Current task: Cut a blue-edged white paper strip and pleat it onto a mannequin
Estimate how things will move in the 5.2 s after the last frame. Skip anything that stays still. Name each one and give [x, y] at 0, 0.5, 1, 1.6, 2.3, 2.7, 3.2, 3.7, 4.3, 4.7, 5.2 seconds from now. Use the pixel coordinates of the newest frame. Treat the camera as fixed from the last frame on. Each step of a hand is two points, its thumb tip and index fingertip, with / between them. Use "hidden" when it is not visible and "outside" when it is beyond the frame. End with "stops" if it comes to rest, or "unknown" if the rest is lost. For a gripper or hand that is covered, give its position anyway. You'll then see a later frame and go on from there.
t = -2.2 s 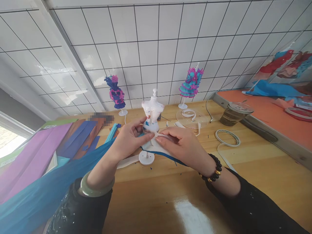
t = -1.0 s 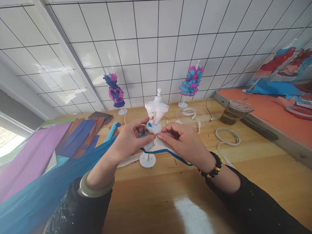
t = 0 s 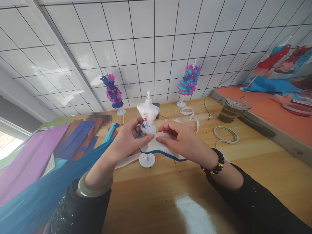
small white mannequin on a stand: [148, 126] [148, 126] [148, 126] [150, 126] [150, 126] [150, 127] [145, 125] [142, 125] [144, 128] [143, 126] [148, 130]
blue-edged white paper strip: [157, 146] [156, 149] [155, 147] [155, 148] [156, 146] [155, 147] [146, 143] [146, 139] [144, 144] [145, 140] [153, 152]
left hand: [154, 136]/[152, 123] [153, 137]/[152, 122] [152, 137]/[153, 119] [153, 138]/[154, 121] [153, 140]/[156, 121] [155, 140]/[155, 123] [151, 129]/[149, 121] [147, 126]/[146, 116] [150, 129]/[149, 126] [148, 128]/[148, 121] [150, 136]/[153, 126]
right hand: [160, 138]/[159, 135] [158, 141]/[157, 143] [157, 141]/[154, 143] [156, 142]/[154, 145] [156, 138]/[158, 140] [156, 139]/[160, 137] [156, 142]/[150, 141] [155, 150]/[151, 156] [150, 149]/[145, 155] [148, 159]/[146, 153] [154, 139]/[147, 135]

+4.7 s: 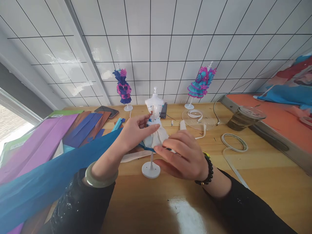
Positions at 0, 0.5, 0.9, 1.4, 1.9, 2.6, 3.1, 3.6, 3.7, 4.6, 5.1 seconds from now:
small white mannequin on a stand: [154, 123] [160, 127] [162, 127] [161, 126] [160, 125] [161, 126] [160, 126] [156, 123] [156, 125] [158, 126] [160, 127]
blue-edged white paper strip: [156, 137] [163, 150] [165, 150] [163, 147] [166, 149] [167, 149] [166, 149] [158, 141] [156, 141] [163, 148] [161, 151]
left hand: [160, 126]/[159, 119] [162, 134]/[164, 124] [162, 134]/[164, 119] [165, 134]/[164, 117] [163, 135]/[164, 116] [163, 137]/[165, 116] [165, 135]/[164, 117] [161, 128]/[158, 115] [161, 129]/[158, 115] [160, 134]/[162, 119] [159, 136]/[161, 118]
right hand: [158, 156]/[158, 150] [165, 137]/[158, 132] [163, 139]/[170, 144] [164, 138]/[169, 142] [167, 139]/[165, 144] [165, 137]/[166, 139] [164, 136]/[167, 140] [161, 146]/[161, 136] [165, 144]/[160, 144] [167, 132]/[167, 140] [162, 139]/[166, 146]

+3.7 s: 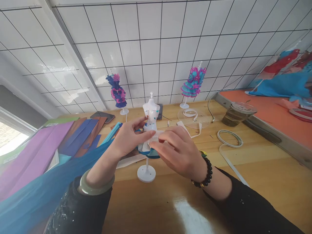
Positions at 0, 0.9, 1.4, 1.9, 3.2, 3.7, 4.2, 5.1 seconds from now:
blue-edged white paper strip: [150, 144] [157, 150] [156, 153] [157, 150] [157, 150] [158, 141] [155, 141] [157, 150]
left hand: [154, 131]/[151, 118] [153, 136]/[155, 121] [152, 138]/[154, 121] [153, 138]/[153, 122] [156, 137]/[157, 123] [153, 131]/[151, 122] [155, 131]/[152, 123] [154, 137]/[156, 120]
right hand: [158, 146]/[153, 147] [160, 134]/[161, 142] [156, 141]/[161, 147] [157, 139]/[159, 142] [158, 138]/[160, 141] [155, 146]/[158, 136] [163, 149]/[157, 154] [156, 139]/[162, 141]

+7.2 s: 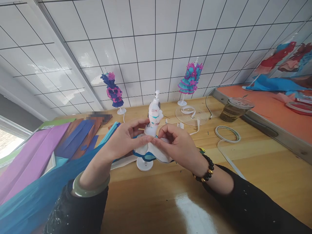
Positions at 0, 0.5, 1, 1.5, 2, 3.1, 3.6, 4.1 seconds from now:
blue-edged white paper strip: [156, 151] [146, 143] [147, 140] [150, 145] [149, 148] [151, 146] [154, 147] [153, 149]
left hand: [152, 139]/[154, 120] [149, 132]/[149, 118] [148, 131]/[148, 117] [146, 131]/[148, 121] [148, 135]/[150, 121] [148, 136]/[148, 121] [150, 137]/[150, 122] [149, 137]/[150, 122]
right hand: [152, 139]/[161, 142] [145, 160]/[147, 145] [147, 154]/[149, 162] [158, 133]/[155, 132] [151, 139]/[156, 143] [154, 138]/[156, 139] [155, 138]/[154, 139] [153, 141]/[152, 144]

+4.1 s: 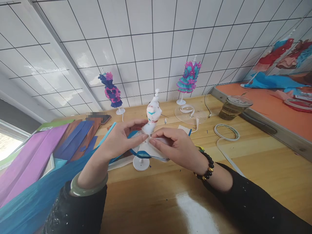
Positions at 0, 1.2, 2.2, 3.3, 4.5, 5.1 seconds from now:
blue-edged white paper strip: [152, 150] [152, 149] [153, 139] [153, 144] [151, 148] [149, 151]
right hand: [152, 141]/[150, 144] [151, 139]/[155, 140] [154, 153]/[151, 156] [152, 135]/[156, 137] [153, 137]/[156, 140] [152, 140]/[157, 142]

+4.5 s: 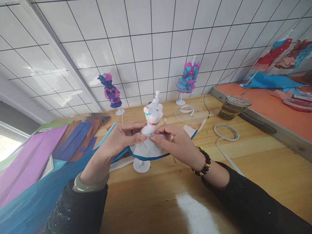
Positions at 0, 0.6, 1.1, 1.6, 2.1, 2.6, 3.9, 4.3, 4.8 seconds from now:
small white mannequin on a stand: [150, 129] [149, 131] [149, 129] [148, 127] [150, 126] [151, 126] [147, 124] [144, 123] [147, 124]
blue-edged white paper strip: [150, 148] [148, 152] [148, 147] [149, 145] [152, 146] [154, 145] [153, 138] [146, 140] [150, 143]
left hand: [146, 138]/[150, 125] [146, 141]/[151, 126] [146, 136]/[150, 124] [144, 132]/[147, 122] [148, 133]/[149, 120] [150, 135]/[151, 122] [146, 128]/[143, 117] [144, 127]/[144, 120] [145, 129]/[146, 120]
right hand: [152, 137]/[155, 141] [151, 140]/[156, 142] [152, 138]/[154, 141] [152, 137]/[154, 140] [153, 139]/[150, 140] [154, 135]/[154, 137] [149, 152]/[149, 157] [155, 143]/[151, 140] [153, 136]/[155, 137]

